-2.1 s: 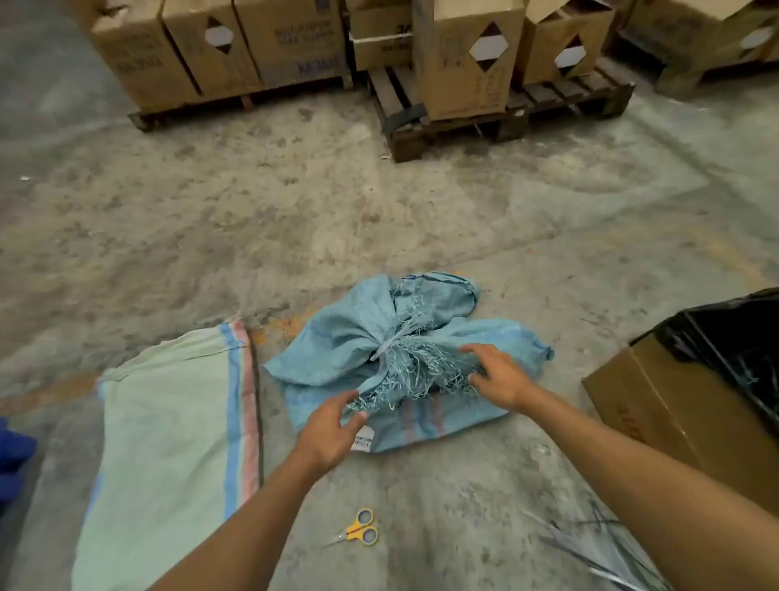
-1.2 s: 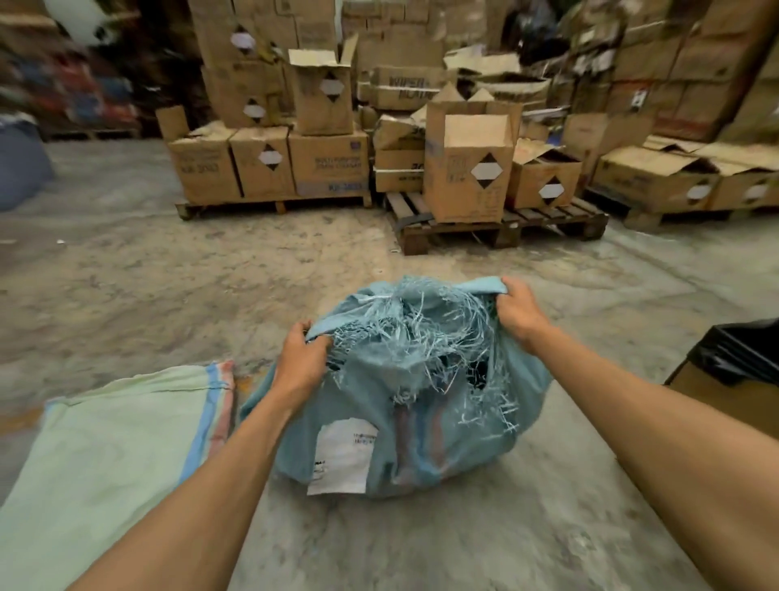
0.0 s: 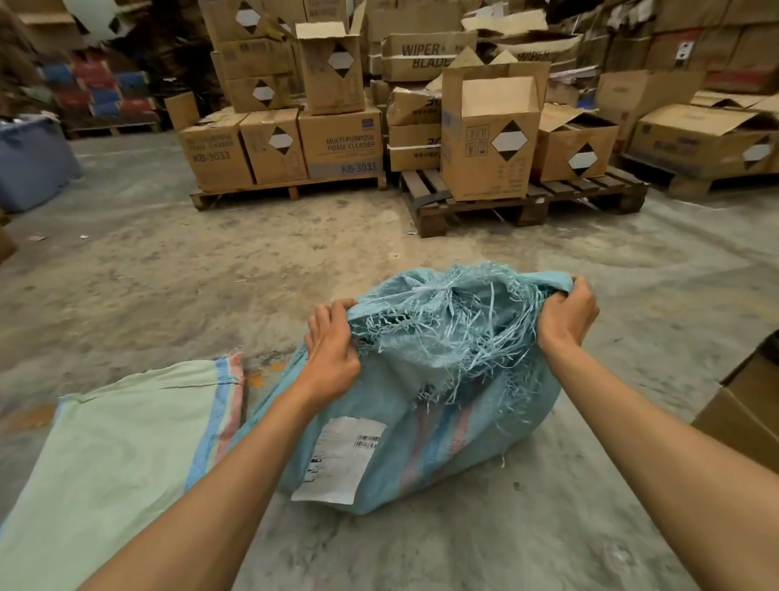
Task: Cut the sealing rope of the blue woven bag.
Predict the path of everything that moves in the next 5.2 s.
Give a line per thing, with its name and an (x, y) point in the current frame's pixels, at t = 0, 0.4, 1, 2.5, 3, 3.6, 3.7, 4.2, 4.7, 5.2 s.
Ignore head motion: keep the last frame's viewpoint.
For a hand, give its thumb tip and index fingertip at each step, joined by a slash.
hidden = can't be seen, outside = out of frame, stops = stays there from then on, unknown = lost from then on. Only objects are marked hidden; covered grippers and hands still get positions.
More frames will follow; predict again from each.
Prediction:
blue woven bag: (414, 384) (427, 398) (419, 412) (428, 433) stops
yellow-handled scissors: outside outside outside outside (452, 424) (452, 358) (451, 358) (465, 355) (460, 371) (465, 377)
pale sealing rope: (426, 290) (408, 306) (399, 336) (399, 336) (399, 336) (421, 343) (426, 347) (435, 356) (426, 352) (418, 367)
left hand: (344, 341)/(354, 302) (353, 360)/(340, 319) (335, 397)/(337, 358) (333, 459)/(342, 410) (373, 405)/(360, 371) (415, 345)/(412, 348) (423, 353)/(413, 357) (411, 367)/(420, 367) (421, 355)/(421, 358) (402, 386)/(406, 382)
right hand: (570, 301)/(561, 288) (530, 333)/(524, 321) (449, 380)/(451, 331) outside/(345, 580) (468, 433)/(443, 420) (454, 376)/(443, 358) (452, 376)/(442, 357) (465, 374)/(457, 358) (461, 392)/(456, 374) (466, 393)/(461, 379)

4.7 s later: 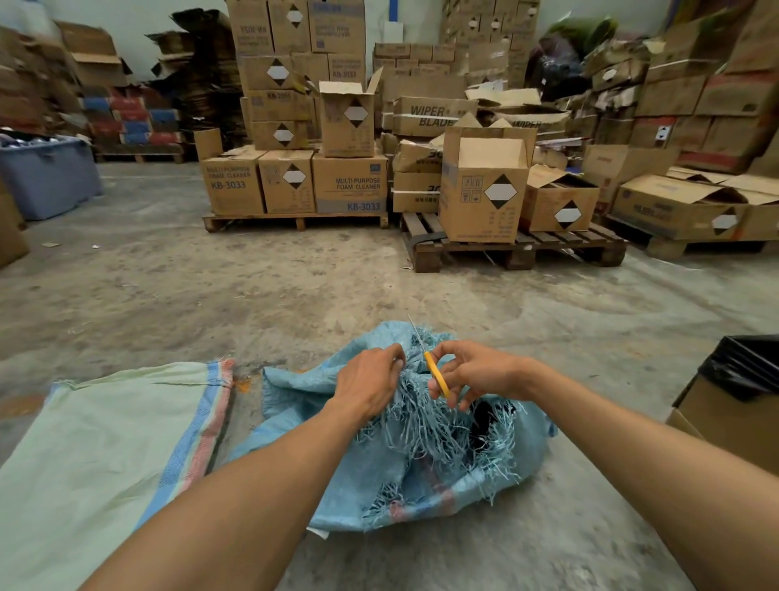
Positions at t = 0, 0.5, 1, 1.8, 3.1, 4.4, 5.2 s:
yellow-handled scissors: (432, 366) (437, 372) (425, 388) (406, 393) (405, 384) (423, 487) outside
pale sealing rope: (407, 359) (399, 374) (392, 370) (382, 357) (379, 350) (378, 345) (388, 379)
left hand: (400, 354)/(401, 359) (380, 383)/(385, 380) (389, 365)/(383, 371) (380, 349)/(378, 362) (377, 347)/(379, 358) (367, 344)/(371, 350) (376, 372)/(377, 382)
right hand: (431, 384)/(429, 370) (437, 386)/(433, 375) (420, 403)/(422, 393) (397, 396)/(412, 404) (398, 379)/(409, 389) (433, 522)/(418, 494) outside

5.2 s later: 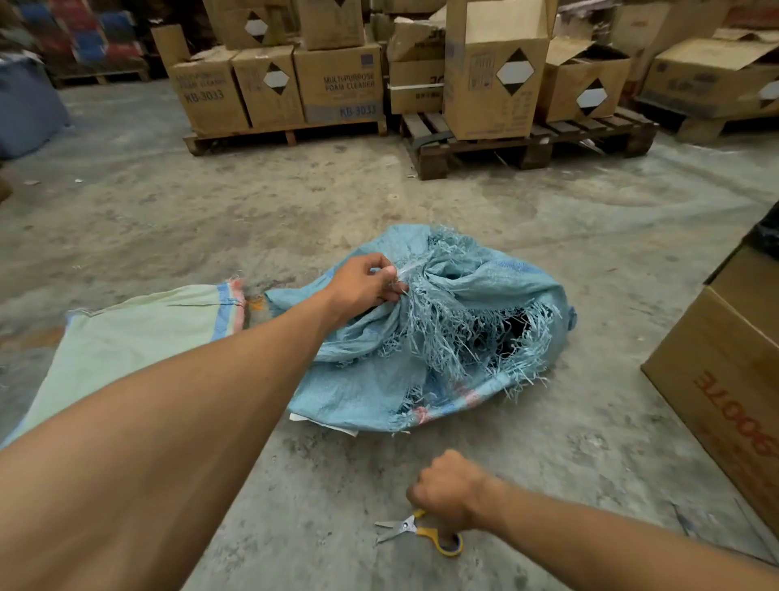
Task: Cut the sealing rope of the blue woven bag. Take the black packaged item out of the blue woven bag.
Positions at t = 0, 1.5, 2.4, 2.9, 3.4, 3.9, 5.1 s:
blue woven bag: (420, 331) (418, 334) (419, 339) (422, 346) (415, 338) (428, 324) (430, 399)
yellow-handled scissors: (424, 531) (443, 527) stops
pale sealing rope: (407, 269) (448, 509) (406, 588) (406, 588) hidden hidden hidden
left hand: (392, 270)/(394, 278) (434, 484)/(434, 504) (446, 446)/(428, 466) (418, 297)/(397, 299) (416, 363)/(412, 365) (392, 323)/(363, 349) (450, 319)/(433, 338)
right hand: (429, 512)/(425, 492) (460, 301)/(464, 302) (462, 325)/(463, 334) (466, 331)/(475, 341) (457, 286)/(478, 276) (472, 320)/(461, 300) (518, 362)/(506, 367)

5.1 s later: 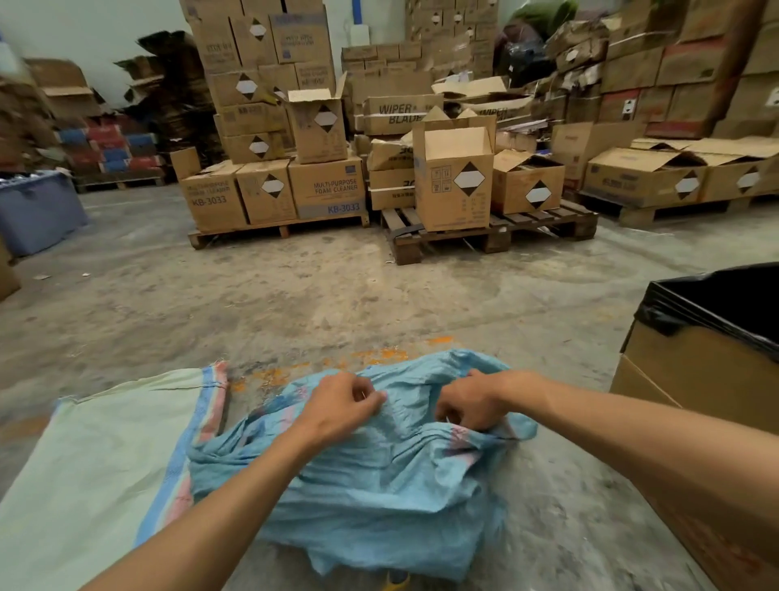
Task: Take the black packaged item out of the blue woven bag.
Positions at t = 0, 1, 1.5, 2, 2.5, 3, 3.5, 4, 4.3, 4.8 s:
blue woven bag: (371, 463) (363, 405) (331, 405) (385, 380) (359, 406) (344, 417) (349, 412) (377, 383) (371, 390) (377, 399)
left hand: (391, 390)/(377, 407) (330, 289)/(317, 303) (295, 287)/(304, 297) (293, 334)/(289, 297) (304, 288)/(307, 301) (293, 347)/(302, 291) (281, 313)/(284, 309) (292, 235)/(316, 274) (288, 297)/(272, 288) (290, 297)/(295, 298)
right hand: (453, 427)/(447, 432) (510, 333)/(498, 320) (357, 406)/(366, 336) (485, 265)/(478, 237) (372, 365)/(371, 304) (415, 329)/(410, 335) (413, 330)/(417, 332) (413, 298)/(415, 319) (417, 294)/(407, 278) (436, 311)/(413, 308)

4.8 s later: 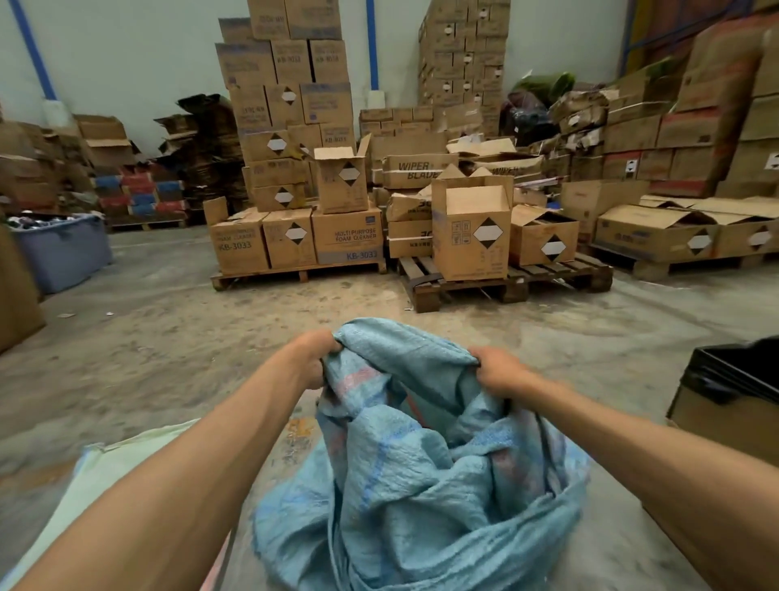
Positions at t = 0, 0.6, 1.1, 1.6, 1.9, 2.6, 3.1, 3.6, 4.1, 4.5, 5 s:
blue woven bag: (426, 463) (427, 444) (425, 462) (426, 442) (422, 437) (416, 449) (413, 447) (407, 456) (406, 441) (404, 449) (425, 465)
left hand: (340, 353)/(347, 355) (325, 353)/(320, 326) (308, 367)/(315, 379) (281, 325)/(292, 335) (270, 346)/(264, 299) (290, 339)/(301, 335) (249, 331)/(275, 349) (250, 392)/(252, 397) (219, 351)/(237, 351) (255, 384)/(269, 402) (235, 343)/(292, 328)
right hand: (483, 371)/(458, 367) (503, 350)/(491, 340) (507, 372)/(519, 395) (554, 356)/(547, 350) (591, 327)/(589, 313) (540, 355)/(525, 350) (578, 363)/(573, 363) (538, 364)/(537, 338) (568, 341)/(551, 356) (551, 321)/(564, 352) (553, 386)/(586, 390)

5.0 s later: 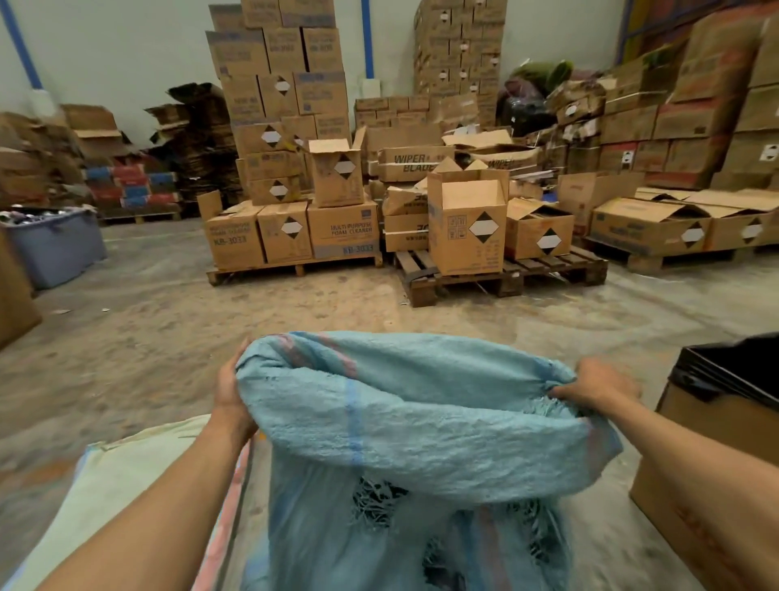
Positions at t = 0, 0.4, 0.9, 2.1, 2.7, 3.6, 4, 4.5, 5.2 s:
blue woven bag: (420, 463) (406, 468) (413, 487) (411, 504) (419, 405) (424, 427) (433, 425) (431, 415) (436, 419)
left hand: (233, 347)/(289, 331) (262, 345)/(318, 360) (273, 401)/(271, 413) (333, 450)/(333, 437) (309, 359)/(314, 361) (333, 365)/(343, 378) (354, 377)/(348, 343) (405, 429)/(407, 422) (406, 408)/(403, 393)
right hand: (544, 385)/(576, 389) (441, 441)/(433, 356) (480, 382)/(460, 382) (541, 474)/(535, 467) (521, 343)/(509, 352) (487, 358)/(497, 330) (434, 385)/(425, 370) (425, 376)/(426, 371) (452, 390)/(455, 398)

